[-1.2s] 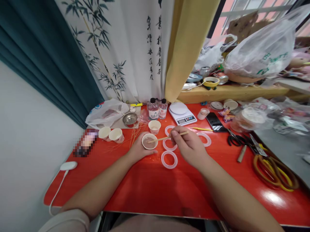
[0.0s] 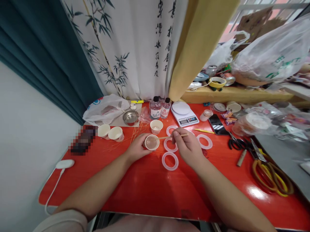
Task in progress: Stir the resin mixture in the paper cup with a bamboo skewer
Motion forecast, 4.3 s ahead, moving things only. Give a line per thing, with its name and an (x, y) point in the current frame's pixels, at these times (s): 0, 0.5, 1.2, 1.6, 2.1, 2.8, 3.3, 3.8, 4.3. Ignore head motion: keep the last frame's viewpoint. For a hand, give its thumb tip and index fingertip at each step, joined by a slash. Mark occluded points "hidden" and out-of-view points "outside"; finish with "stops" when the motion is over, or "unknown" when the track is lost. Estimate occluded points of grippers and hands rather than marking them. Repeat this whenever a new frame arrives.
paper cup of brown resin: (152, 142) (151, 143) (151, 142) (151, 143) (152, 143) (150, 142) (151, 143) (150, 143) (145, 145)
bamboo skewer: (170, 137) (171, 139) (177, 140) (167, 144) (168, 139) (172, 137) (182, 136) (170, 136) (164, 135)
left hand: (155, 150)/(154, 137) (155, 149)/(152, 137) (154, 148)/(152, 136) (154, 149)/(152, 137) (154, 149)/(152, 137) (155, 148)/(152, 136) (155, 150)/(152, 136) (155, 151)/(152, 136) (152, 155)/(147, 139)
right hand: (173, 131)/(173, 142) (175, 133)/(174, 143) (184, 135)/(180, 145) (172, 138)/(172, 147) (172, 135)/(172, 145) (179, 131)/(177, 139) (192, 127)/(189, 134) (173, 131)/(172, 131) (185, 147)/(187, 150)

